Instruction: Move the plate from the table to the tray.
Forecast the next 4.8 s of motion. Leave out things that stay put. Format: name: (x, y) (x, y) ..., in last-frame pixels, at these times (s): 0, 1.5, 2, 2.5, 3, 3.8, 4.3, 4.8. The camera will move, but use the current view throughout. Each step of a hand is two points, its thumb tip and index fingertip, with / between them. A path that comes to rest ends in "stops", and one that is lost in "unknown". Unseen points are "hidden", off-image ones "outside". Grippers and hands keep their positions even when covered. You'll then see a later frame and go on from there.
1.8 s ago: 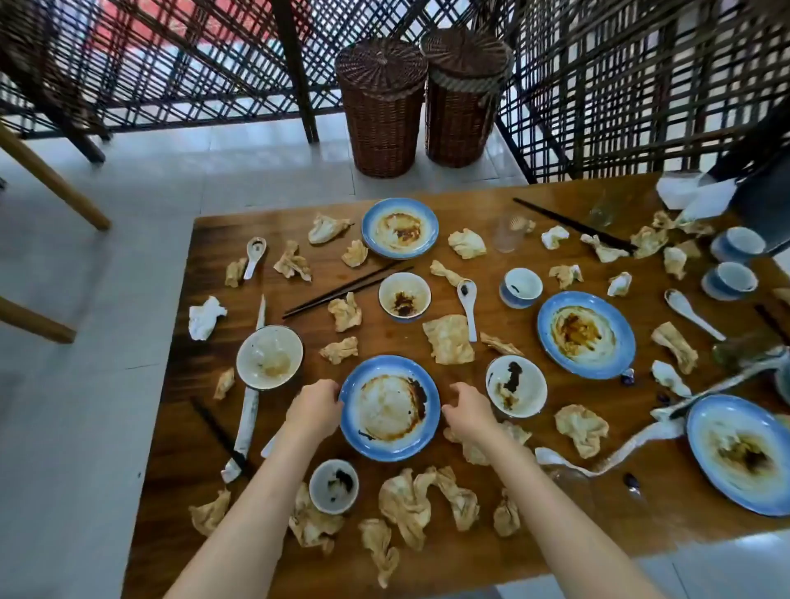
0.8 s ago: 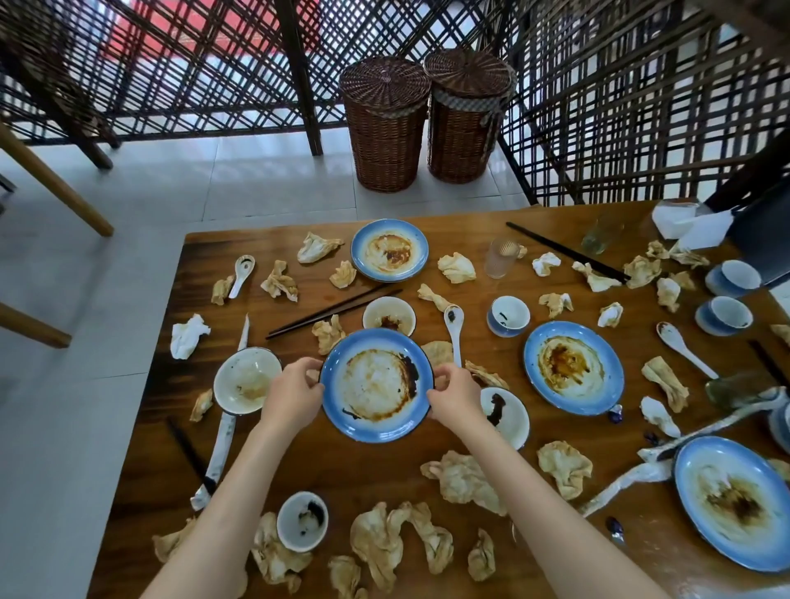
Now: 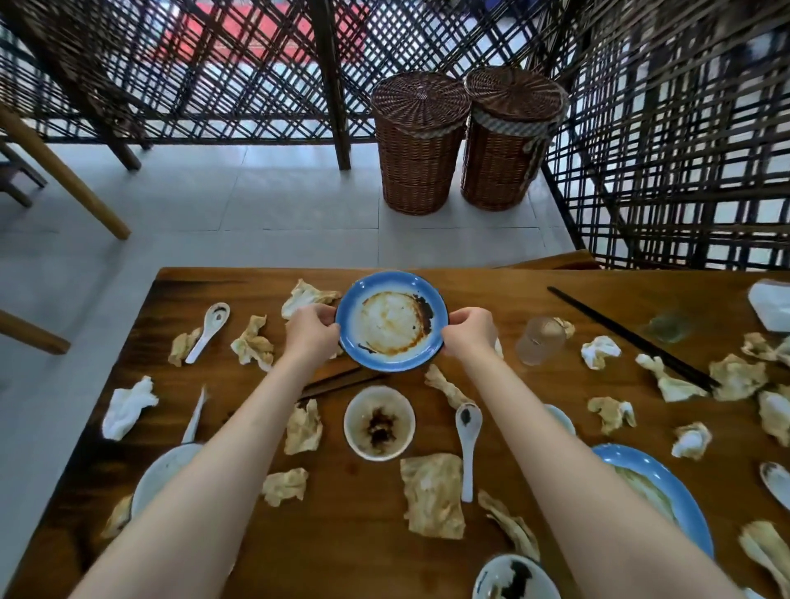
blue-rimmed plate with a ring of sauce: (391, 321) (409, 321) (484, 389) (631, 490) (647, 527) (633, 518) (628, 517) (744, 578)
left hand: (334, 321)/(332, 309) (352, 319)/(346, 305) (414, 370)/(418, 361) (548, 464)/(541, 449) (574, 509)/(559, 489) (559, 506)/(558, 496) (559, 495)/(565, 483) (657, 552)/(642, 521)
right hand: (446, 334)/(446, 321) (459, 326)/(468, 310) (542, 413)/(556, 392) (707, 516)/(716, 495) (723, 558)/(711, 536) (707, 546)/(702, 522) (701, 551)/(701, 506) outside

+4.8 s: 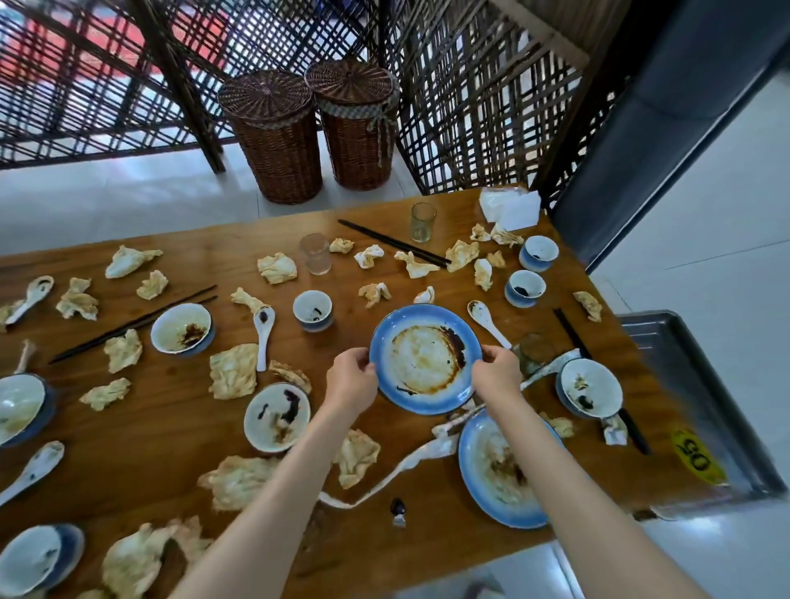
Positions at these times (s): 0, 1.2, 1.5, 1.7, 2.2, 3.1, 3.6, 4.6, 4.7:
blue-rimmed plate with a ring of sauce: (425, 359) (518, 462) (516, 465) (515, 457) (598, 367) (704, 319) (638, 345) (615, 351) (616, 351)
left hand: (370, 358)/(370, 347) (467, 463)/(467, 447) (465, 463)/(462, 455) (459, 453)/(459, 445) (541, 359)/(540, 358) (667, 319)/(659, 319) (606, 345)/(606, 347) (586, 352)/(597, 357) (587, 353)/(599, 357)
right hand: (476, 363)/(472, 348) (573, 458)/(564, 437) (572, 456)/(560, 437) (573, 449)/(562, 431) (656, 366)/(641, 351) (745, 313)/(727, 306) (672, 337)/(662, 332) (641, 346)/(633, 341) (642, 346)/(633, 341)

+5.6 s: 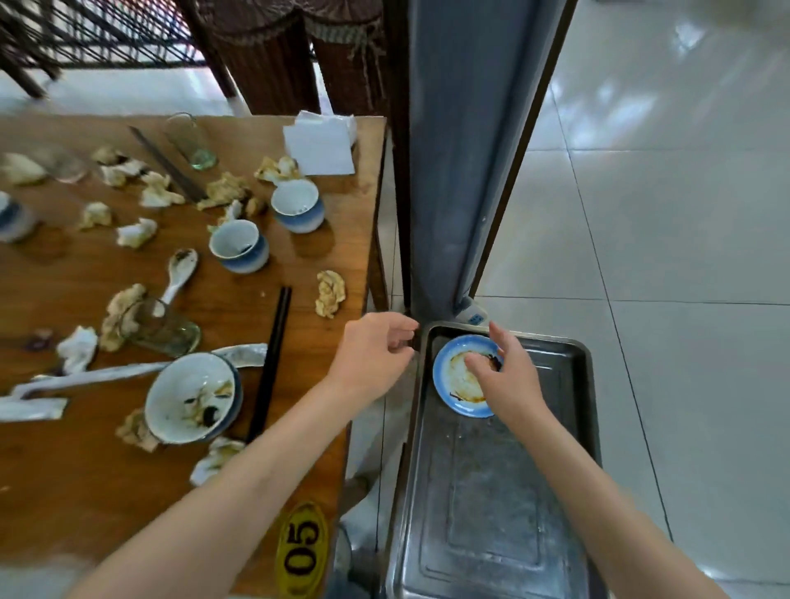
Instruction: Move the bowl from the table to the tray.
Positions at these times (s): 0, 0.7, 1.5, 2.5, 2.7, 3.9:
bowl with brown food scraps: (194, 398) (194, 398) (188, 400) (25, 374) outside outside
left hand: (410, 344)/(415, 319) (139, 419)/(138, 364) (148, 447)/(161, 363) outside/(2, 340) outside outside
right hand: (469, 352)/(491, 318) (252, 423)/(290, 354) (196, 456)/(242, 355) (41, 423)/(68, 324) outside outside

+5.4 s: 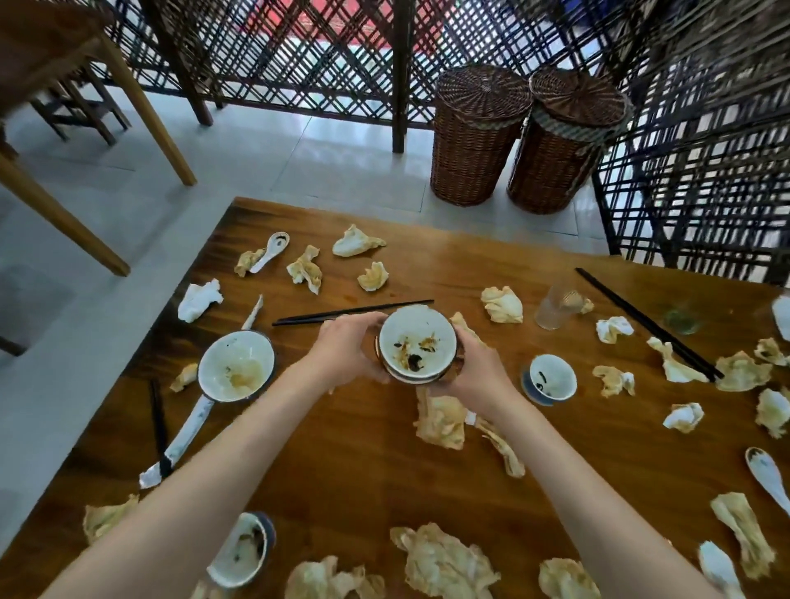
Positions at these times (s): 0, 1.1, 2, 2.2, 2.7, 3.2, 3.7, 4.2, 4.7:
bowl with brown food scraps: (417, 342) (410, 334) (272, 322) (243, 329) (237, 345) (243, 351) (244, 351) stops
bowl with a dark sauce streak: (415, 375) (406, 366) (269, 360) (237, 367) (230, 381) (234, 383) (236, 385) stops
bowl with a dark sauce spot: hidden (405, 372) (269, 368) (237, 375) (229, 388) (232, 390) (235, 392) stops
bowl with pale broth residue: (236, 366) (236, 366) (236, 366) (236, 366) (236, 366) (236, 366) (236, 366) (232, 398) (235, 398)
left hand: (392, 380)/(389, 313) (388, 371)/(385, 313) (253, 362)/(253, 310) (222, 367)/(226, 318) (215, 382)/(222, 332) (217, 386)/(225, 333) (215, 388)/(228, 340) (209, 363)/(224, 340) (210, 373)/(227, 336)
right hand: (422, 393)/(435, 326) (403, 376)/(421, 326) (269, 375)/(289, 319) (232, 385)/(263, 327) (226, 398)/(255, 346) (234, 400)/(262, 348) (235, 397)/(263, 343) (258, 390)/(279, 346) (265, 385)/(279, 346)

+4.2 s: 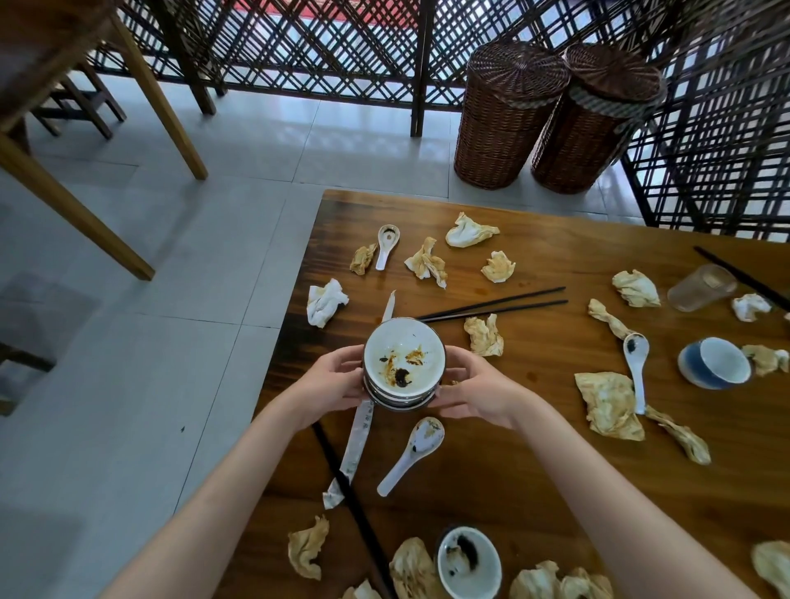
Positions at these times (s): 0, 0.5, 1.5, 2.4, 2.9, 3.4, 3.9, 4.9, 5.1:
bowl with brown food scraps: (404, 357) (404, 359) (529, 353) outside outside outside outside outside outside
bowl with a dark sauce streak: (402, 396) (403, 398) (509, 400) outside outside outside outside hidden hidden
bowl with a dark sauce spot: (402, 404) (403, 405) (506, 408) outside outside outside outside hidden hidden
bowl with pale broth residue: (401, 409) (401, 408) (507, 420) outside outside outside outside hidden hidden
left hand: (369, 374)/(369, 348) (372, 384)/(372, 343) (477, 381)/(480, 326) outside outside outside outside outside outside
right hand: (433, 398)/(431, 349) (433, 392)/(427, 349) (551, 411)/(549, 352) outside outside outside outside outside outside

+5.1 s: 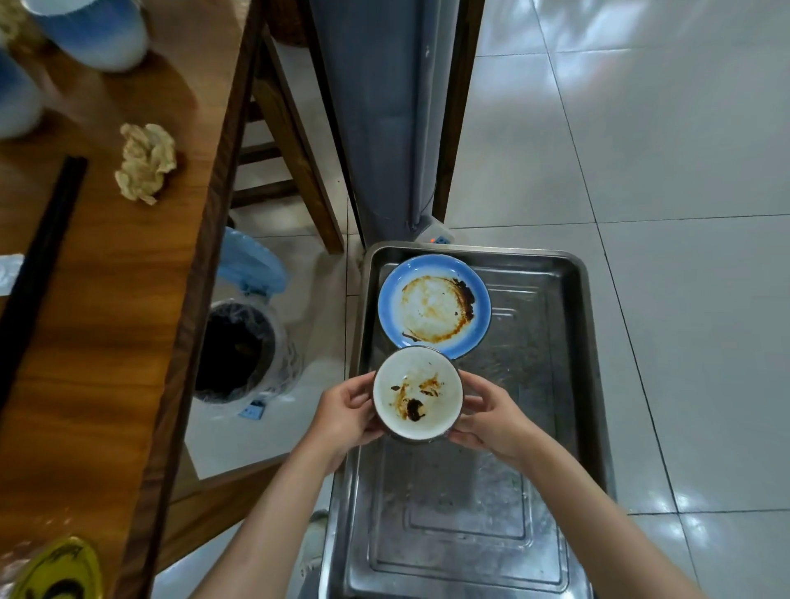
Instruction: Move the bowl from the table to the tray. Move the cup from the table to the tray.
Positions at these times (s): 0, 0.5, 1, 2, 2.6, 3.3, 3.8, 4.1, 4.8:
blue and white cup with dark sauce: (15, 96) (15, 96) (15, 96) (15, 96) (15, 96) (15, 96) (15, 96) (16, 107) outside
blue and white cup with dark specks: (89, 27) (89, 27) (89, 27) (89, 27) (89, 27) (89, 27) (89, 27) (89, 27) (103, 15)
left hand: (381, 399)/(382, 373) (380, 407)/(383, 382) (378, 406)/(381, 380) (356, 390)/(355, 357) outside outside outside outside outside
right hand: (445, 424)/(437, 371) (441, 433)/(433, 382) (446, 434)/(435, 380) (460, 401)/(466, 357) (159, 351)/(204, 250) outside outside/(42, 26) (97, 89)/(132, 20) (64, 52)/outside

